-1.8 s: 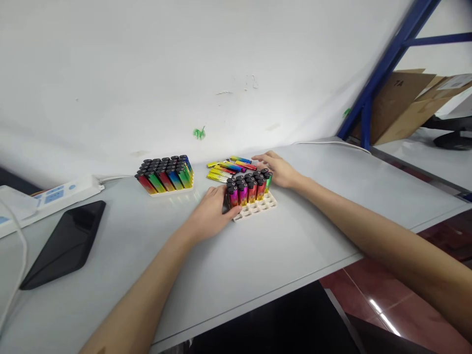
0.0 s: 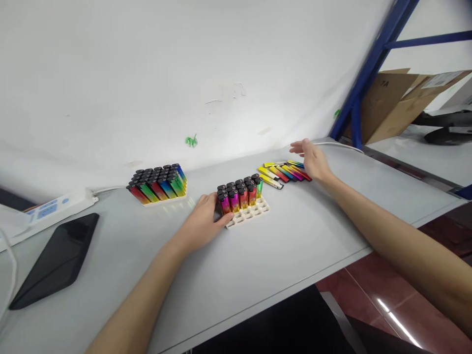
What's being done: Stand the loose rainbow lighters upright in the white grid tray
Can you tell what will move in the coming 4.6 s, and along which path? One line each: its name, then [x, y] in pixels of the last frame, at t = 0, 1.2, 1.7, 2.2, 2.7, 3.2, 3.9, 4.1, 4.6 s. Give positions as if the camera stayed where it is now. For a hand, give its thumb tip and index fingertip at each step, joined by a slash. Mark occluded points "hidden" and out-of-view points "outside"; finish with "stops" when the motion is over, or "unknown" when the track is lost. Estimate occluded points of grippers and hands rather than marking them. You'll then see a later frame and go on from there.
blue and yellow lighter: [296, 164] [293, 156] [291, 161] [292, 164] [291, 164] [284, 167] [265, 188] [266, 190] [262, 192]
right hand: [304, 140]/[288, 147] [283, 148]/[285, 157] [286, 146]/[282, 161] [288, 146]/[292, 170] [286, 147]/[292, 169] [282, 151]/[277, 170] [265, 191]/[271, 180] [264, 194]/[270, 182] [273, 167]/[284, 182]

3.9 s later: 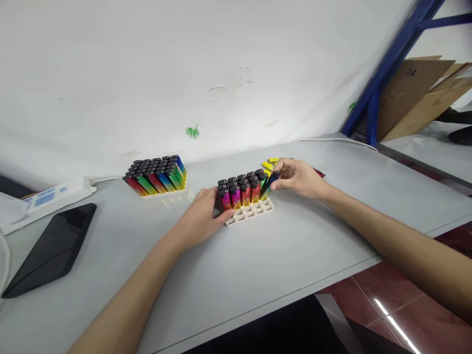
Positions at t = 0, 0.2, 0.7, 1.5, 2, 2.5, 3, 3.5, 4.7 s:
white and yellow lighter: [276, 178] [276, 178] [276, 178] [293, 167] [296, 165] [302, 162] [299, 164] [287, 181] [228, 205]
right hand: [269, 187]/[275, 176] [268, 191]/[275, 178] [278, 162]/[290, 178] [290, 148]/[298, 153] [284, 152]/[287, 157] [296, 151]/[301, 167] [293, 150]/[298, 167] [278, 166]/[286, 177] [232, 200]/[229, 197]

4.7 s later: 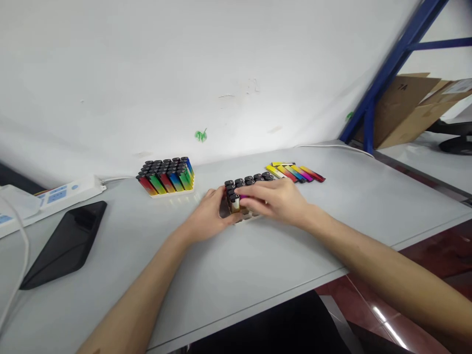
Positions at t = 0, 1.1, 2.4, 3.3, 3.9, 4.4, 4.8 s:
white and yellow lighter: [276, 173] [286, 158] [287, 161] [246, 201] stops
red and yellow lighter: [287, 174] [287, 174] [287, 174] [287, 174] [283, 174] [281, 174] [276, 159]
right hand: [241, 198]/[237, 197] [281, 143]/[284, 156] [288, 143]/[285, 165] [245, 202]/[246, 192] [282, 156]/[281, 165] [278, 174]/[284, 175] [274, 165]/[271, 160]

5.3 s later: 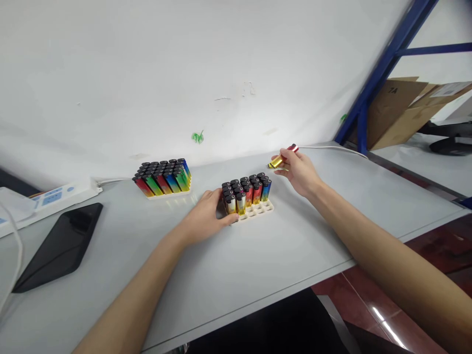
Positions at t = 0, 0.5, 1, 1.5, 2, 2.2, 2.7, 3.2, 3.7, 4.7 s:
red and yellow lighter: [284, 156] [285, 163] [286, 165] [285, 162] [289, 163] [288, 163] [286, 165] [287, 163] [255, 190] [251, 200]
right hand: [279, 149]/[280, 157] [280, 151]/[276, 158] [285, 143]/[283, 168] [289, 137]/[281, 165] [284, 147]/[289, 168] [285, 147]/[289, 168] [282, 148]/[286, 169] [280, 148]/[281, 165] [258, 184]/[258, 178] [276, 165]/[275, 165]

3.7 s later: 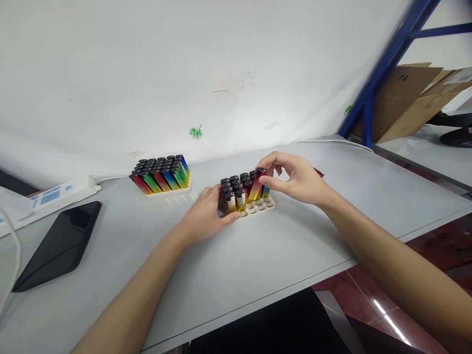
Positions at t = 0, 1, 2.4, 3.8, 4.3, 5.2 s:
red and yellow lighter: [256, 186] [251, 197] stops
white and yellow lighter: [277, 161] [281, 160] [287, 162] [283, 161] [279, 164] [262, 193]
right hand: [259, 180]/[258, 173] [277, 160]/[276, 160] [277, 156]/[278, 153] [280, 149]/[286, 164] [274, 144]/[272, 161] [256, 189]/[262, 181]

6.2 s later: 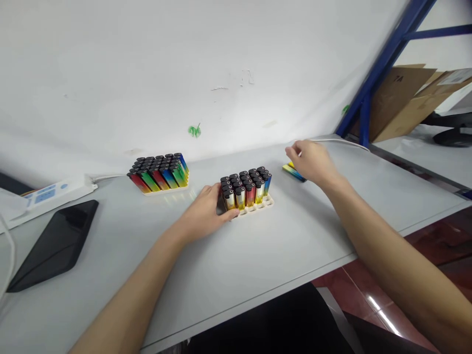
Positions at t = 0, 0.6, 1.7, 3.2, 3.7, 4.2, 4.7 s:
blue and yellow lighter: [294, 172] [275, 170] [285, 155] [287, 155] [280, 174] [268, 188] [270, 189]
right hand: [286, 149]/[288, 160] [278, 176]/[271, 164] [278, 140]/[274, 145] [283, 135]/[288, 160] [269, 159]/[274, 171] [267, 180]/[270, 177] [268, 171]/[274, 171]

